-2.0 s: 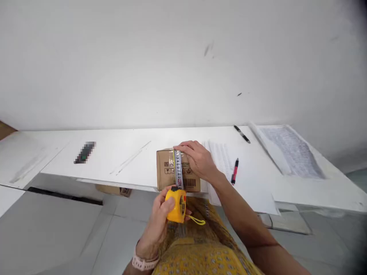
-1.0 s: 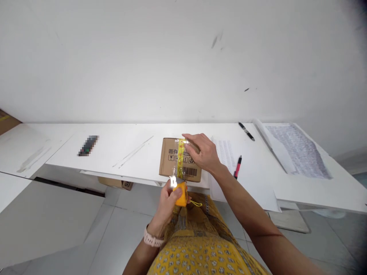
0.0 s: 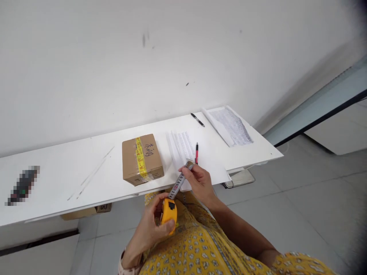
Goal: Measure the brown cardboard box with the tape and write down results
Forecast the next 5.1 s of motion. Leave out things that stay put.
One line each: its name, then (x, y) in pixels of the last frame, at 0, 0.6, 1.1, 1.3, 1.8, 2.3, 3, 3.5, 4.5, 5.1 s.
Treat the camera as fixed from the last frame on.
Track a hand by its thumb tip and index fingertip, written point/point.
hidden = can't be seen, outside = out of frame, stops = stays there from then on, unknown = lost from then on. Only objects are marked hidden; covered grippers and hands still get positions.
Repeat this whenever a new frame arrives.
yellow tape measure: (169, 214) (209, 134) (185, 140) (182, 136) stops
red and black pen: (197, 154) (197, 154) (210, 143) (212, 146) (211, 145) (205, 139) stops
left hand: (176, 217)/(172, 196) (205, 140)/(198, 123) (192, 161)/(191, 146) (210, 191)/(203, 167) (203, 177)/(200, 162) (200, 163)/(195, 152) stops
right hand: (183, 170)/(178, 172) (196, 148)/(201, 145) (210, 145)/(208, 139) (205, 144)/(207, 146) (197, 140)/(197, 146) (193, 140)/(197, 143) (195, 143)/(200, 146) stops

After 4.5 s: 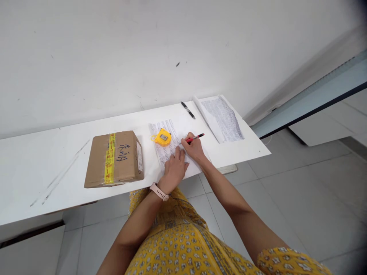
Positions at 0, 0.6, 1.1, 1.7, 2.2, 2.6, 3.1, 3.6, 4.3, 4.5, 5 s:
yellow tape measure: (163, 137) (163, 137) (163, 137) (163, 137) (162, 138) (171, 143) (133, 242) outside outside outside outside
red and black pen: (193, 139) (193, 139) (193, 139) (197, 138) (188, 145) (174, 150) stops
left hand: (187, 163)/(183, 150) (187, 163)/(183, 150) (187, 164)/(183, 151) (187, 163)/(183, 150) (172, 149)/(170, 140) (177, 146)/(160, 127) (165, 195)/(144, 159) (84, 246)/(103, 207) (83, 242)/(105, 208) (84, 243)/(105, 207) (25, 198)/(64, 174)
right hand: (183, 140)/(188, 144) (184, 140)/(188, 143) (184, 140)/(188, 143) (186, 134)/(188, 135) (186, 139)/(180, 136) (190, 136)/(183, 130) (158, 166)/(161, 165) (106, 130)/(119, 135) (102, 140)/(116, 141) (103, 138)/(116, 140) (129, 170)/(140, 175)

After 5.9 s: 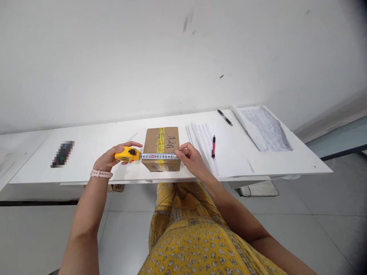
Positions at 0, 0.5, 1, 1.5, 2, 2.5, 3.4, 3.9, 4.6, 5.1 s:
brown cardboard box: (161, 149) (161, 149) (161, 149) (161, 149) (161, 149) (162, 149) (161, 136) (160, 133) (160, 133) (159, 139)
yellow tape measure: (128, 154) (128, 155) (128, 154) (129, 155) (141, 199) (125, 185) (158, 160) (162, 161) (163, 164) (152, 180)
left hand: (125, 151)/(141, 147) (125, 150)/(140, 147) (125, 150)/(140, 146) (126, 150)/(142, 147) (140, 212)/(154, 182) (120, 188)/(128, 170) (154, 156)/(161, 151) (163, 160)/(162, 150) (164, 159)/(165, 155) (148, 177)/(154, 167)
right hand: (176, 151)/(180, 153) (176, 152)/(180, 153) (176, 151)/(180, 153) (177, 151)/(180, 153) (174, 157)/(181, 160) (171, 166)/(167, 150) (167, 125)/(159, 116) (167, 121)/(158, 115) (167, 120)/(158, 116) (167, 139)/(162, 123)

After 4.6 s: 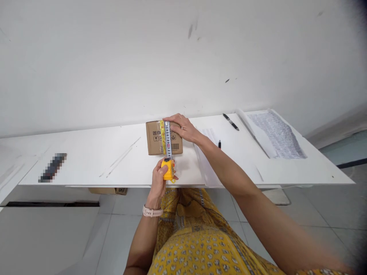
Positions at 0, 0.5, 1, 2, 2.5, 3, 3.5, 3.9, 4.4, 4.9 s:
brown cardboard box: (164, 137) (164, 144) stops
yellow tape measure: (167, 170) (156, 187) (208, 205) (212, 148) stops
red and black pen: (220, 144) (220, 144) (220, 144) (235, 145) (245, 144) (238, 151) (240, 147) stops
left hand: (168, 165)/(169, 160) (152, 183)/(158, 172) (217, 212)/(211, 185) (215, 155)/(218, 144) (212, 168)/(210, 150) (206, 173)/(213, 160) stops
right hand: (171, 125)/(163, 121) (171, 144)/(167, 128) (234, 160)/(221, 167) (244, 143)/(238, 139) (240, 137)/(231, 138) (226, 143)/(220, 141) (226, 145)/(227, 146) (227, 146)/(232, 150) stops

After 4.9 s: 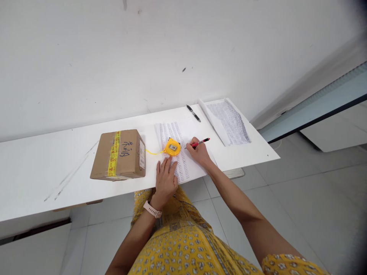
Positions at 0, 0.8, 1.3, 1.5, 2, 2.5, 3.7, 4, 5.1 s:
yellow tape measure: (173, 147) (173, 147) (173, 147) (173, 147) (173, 147) (173, 147) (141, 192) (122, 219) (115, 223)
red and black pen: (198, 143) (198, 143) (199, 143) (200, 143) (200, 143) (201, 143) (171, 160) stops
left hand: (172, 175)/(177, 163) (172, 175)/(177, 163) (171, 175)/(176, 163) (171, 175)/(176, 163) (171, 175)/(176, 163) (172, 175)/(176, 163) (147, 205)/(131, 184) (121, 244)/(115, 207) (92, 236)/(115, 204)
right hand: (187, 145)/(192, 148) (188, 145)/(193, 148) (188, 144)/(192, 148) (188, 144)/(194, 148) (189, 144)/(193, 148) (190, 142)/(194, 147) (144, 194)/(141, 170) (129, 204)/(132, 201) (114, 136)/(118, 140)

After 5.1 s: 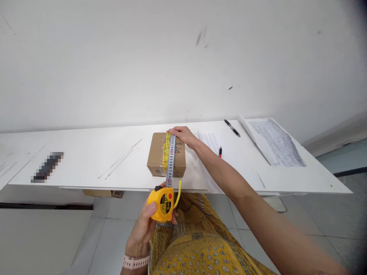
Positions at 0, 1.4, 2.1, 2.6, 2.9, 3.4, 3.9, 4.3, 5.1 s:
brown cardboard box: (167, 154) (167, 154) (167, 154) (167, 154) (167, 154) (167, 154) (167, 154) (170, 159) (174, 179)
yellow tape measure: (162, 204) (124, 157) (137, 156) (135, 156) (136, 156) (140, 184) (129, 194) (138, 182) (166, 218)
left hand: (158, 201)/(167, 185) (117, 151)/(130, 150) (132, 152)/(145, 150) (131, 153)/(144, 151) (132, 153)/(145, 151) (135, 195)/(153, 168) (125, 202)/(134, 180) (137, 185)/(142, 168) (167, 224)/(173, 194)
right hand: (168, 131)/(168, 135) (184, 157)/(189, 164) (181, 159)/(186, 164) (181, 159)/(186, 161) (181, 159)/(187, 160) (183, 161)/(186, 166) (181, 176)/(182, 146) (183, 169)/(184, 149) (190, 161)/(182, 152)

